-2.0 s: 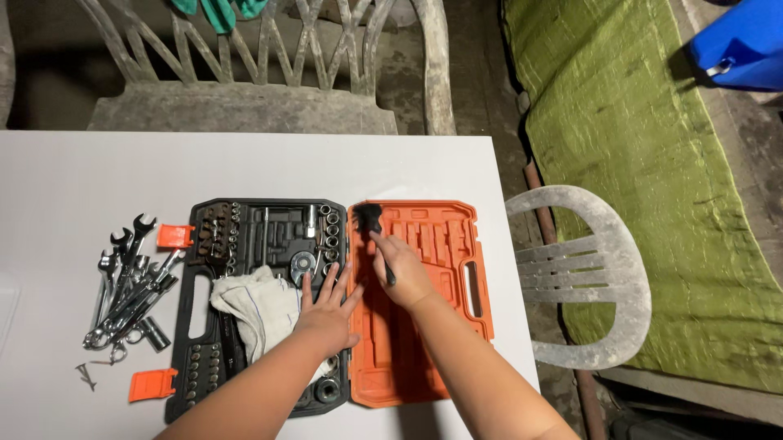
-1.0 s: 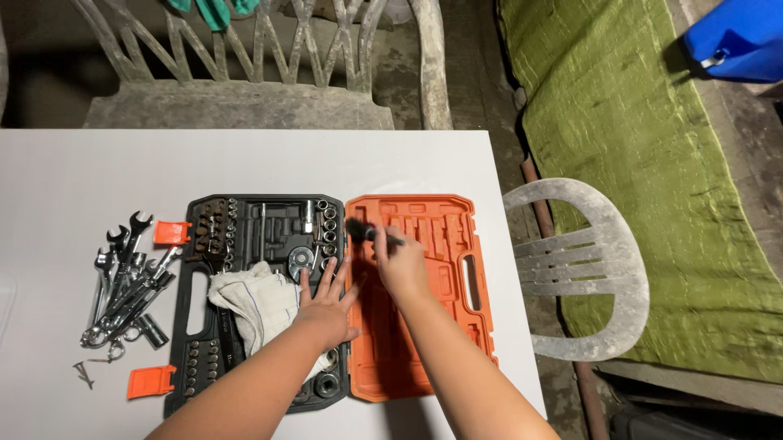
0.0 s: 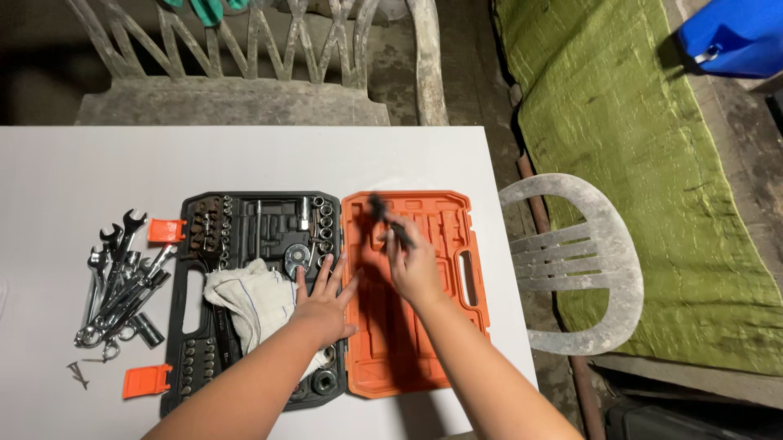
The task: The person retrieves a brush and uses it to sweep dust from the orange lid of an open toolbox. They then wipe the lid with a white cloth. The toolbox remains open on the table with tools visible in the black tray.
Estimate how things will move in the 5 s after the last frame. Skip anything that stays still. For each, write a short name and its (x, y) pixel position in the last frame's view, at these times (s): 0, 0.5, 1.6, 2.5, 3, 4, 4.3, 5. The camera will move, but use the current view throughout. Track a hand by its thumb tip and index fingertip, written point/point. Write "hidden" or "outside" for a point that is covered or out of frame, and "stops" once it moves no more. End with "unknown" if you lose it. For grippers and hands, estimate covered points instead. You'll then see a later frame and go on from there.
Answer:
black dusting brush: (391, 221) (367, 202) (488, 194) (433, 214) (465, 209) (479, 216) (487, 215) (467, 233)
left hand: (355, 329)/(356, 272) (355, 330)/(356, 274) (361, 332)/(365, 272) (371, 344)/(365, 278) (371, 343)/(366, 273) (372, 332)/(365, 272) (374, 328)/(367, 272) (372, 325)/(367, 268)
right hand: (390, 229)/(388, 215) (376, 223)/(365, 211) (480, 186)/(481, 196) (433, 205)/(436, 208) (460, 208)/(458, 206) (480, 212)/(473, 214) (474, 211)/(473, 213) (460, 213)/(463, 229)

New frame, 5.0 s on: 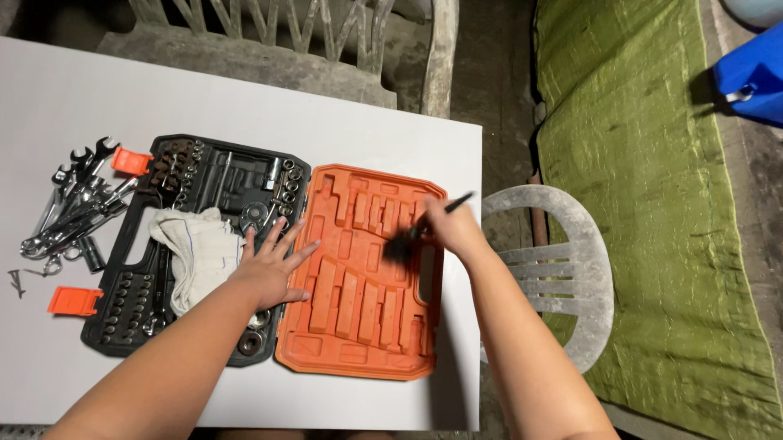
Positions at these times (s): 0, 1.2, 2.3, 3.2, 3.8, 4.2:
black dusting brush: (427, 225) (389, 216) (408, 242) (431, 226) (374, 211) (354, 182)
left hand: (310, 301)/(318, 243) (309, 301)/(317, 243) (310, 303)/(319, 244) (308, 302)/(316, 245) (295, 275)/(302, 227) (299, 285)/(303, 234)
right hand: (422, 203)/(425, 221) (378, 197)/(384, 218) (386, 233)/(404, 260) (422, 211)/(420, 233) (378, 201)/(371, 206) (353, 155)/(347, 185)

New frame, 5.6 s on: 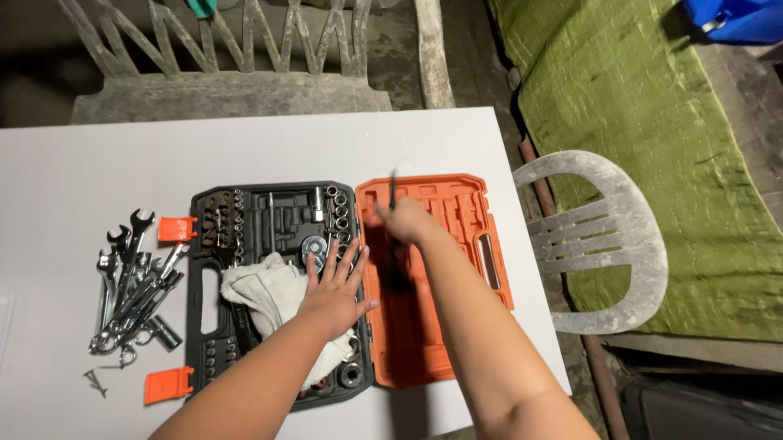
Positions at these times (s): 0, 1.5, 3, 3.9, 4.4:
black dusting brush: (394, 220) (439, 157) (479, 166) (467, 168) (472, 163)
left hand: (377, 300)/(365, 248) (394, 285)/(381, 239) (398, 284)/(396, 247) stops
right hand: (374, 201)/(390, 217) (426, 157)/(440, 168) (474, 160)/(474, 159) (465, 173)/(473, 174) (470, 165)/(480, 168)

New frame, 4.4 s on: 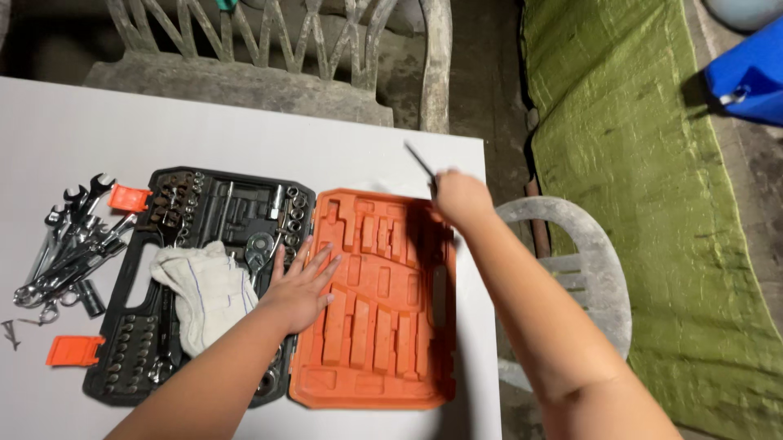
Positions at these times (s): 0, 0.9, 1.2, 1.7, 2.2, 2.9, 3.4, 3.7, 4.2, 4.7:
black dusting brush: (432, 183) (468, 188) (452, 215) (425, 201) (413, 209) (339, 226) (353, 229) (357, 273) (406, 256) (301, 339)
left hand: (331, 292)/(337, 254) (329, 290)/(336, 253) (330, 290)/(338, 253) (330, 292)/(336, 253) (329, 289)/(336, 252) (327, 294)/(327, 261) (337, 311)/(316, 256) (319, 311)/(298, 241) (302, 319)/(300, 250) (293, 333)/(298, 250)
right hand: (429, 186)/(440, 191) (455, 180)/(457, 196) (442, 200)/(446, 216) (414, 208)/(419, 211) (407, 208)/(410, 201) (337, 230)/(342, 230) (353, 220)/(350, 233) (365, 254)/(360, 267) (402, 232)/(401, 261) (286, 337)/(311, 344)

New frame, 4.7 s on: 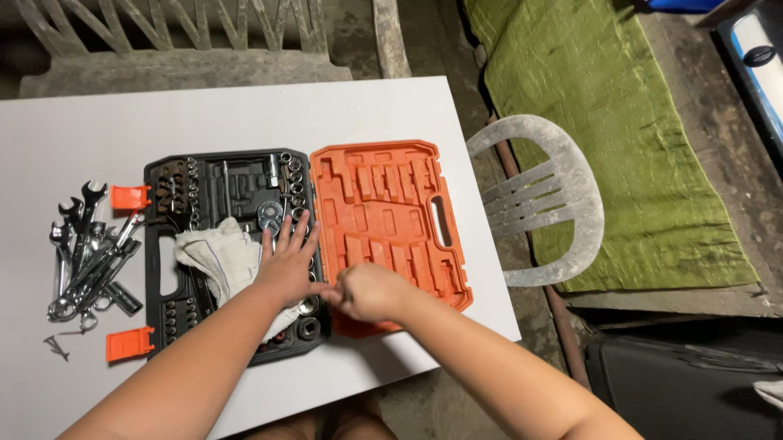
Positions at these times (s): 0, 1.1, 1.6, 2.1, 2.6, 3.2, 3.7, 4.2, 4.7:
black dusting brush: (343, 293) (358, 283) (400, 271) (415, 274) (367, 276) (377, 281) (379, 260) (392, 256) (407, 230)
left hand: (331, 295)/(316, 223) (332, 292)/(316, 219) (330, 293)/(313, 218) (328, 294)/(321, 227) (324, 294)/(333, 245) stops
right hand: (330, 294)/(352, 296) (343, 266)/(356, 270) (401, 269)/(395, 262) (415, 276)/(424, 279) (339, 246)/(357, 254) (352, 268)/(378, 265) (353, 248)/(378, 260) (369, 246)/(386, 257) (402, 224)/(407, 228)

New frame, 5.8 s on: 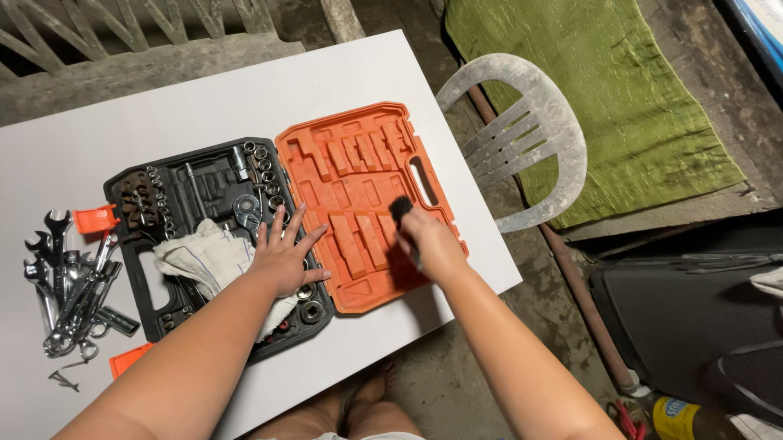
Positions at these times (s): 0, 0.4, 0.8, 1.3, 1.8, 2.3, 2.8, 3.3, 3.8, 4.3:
black dusting brush: (407, 230) (435, 201) (440, 261) (406, 264) (398, 246) (404, 239) (407, 228) (428, 211) (421, 229) (409, 196)
right hand: (398, 229)/(402, 224) (420, 200)/(433, 197) (421, 248)/(441, 260) (397, 248)/(409, 257) (378, 229)/(391, 239) (386, 232)/(395, 243) (402, 214)/(409, 216) (423, 200)/(434, 213) (403, 211)/(413, 218) (399, 192)/(409, 194)

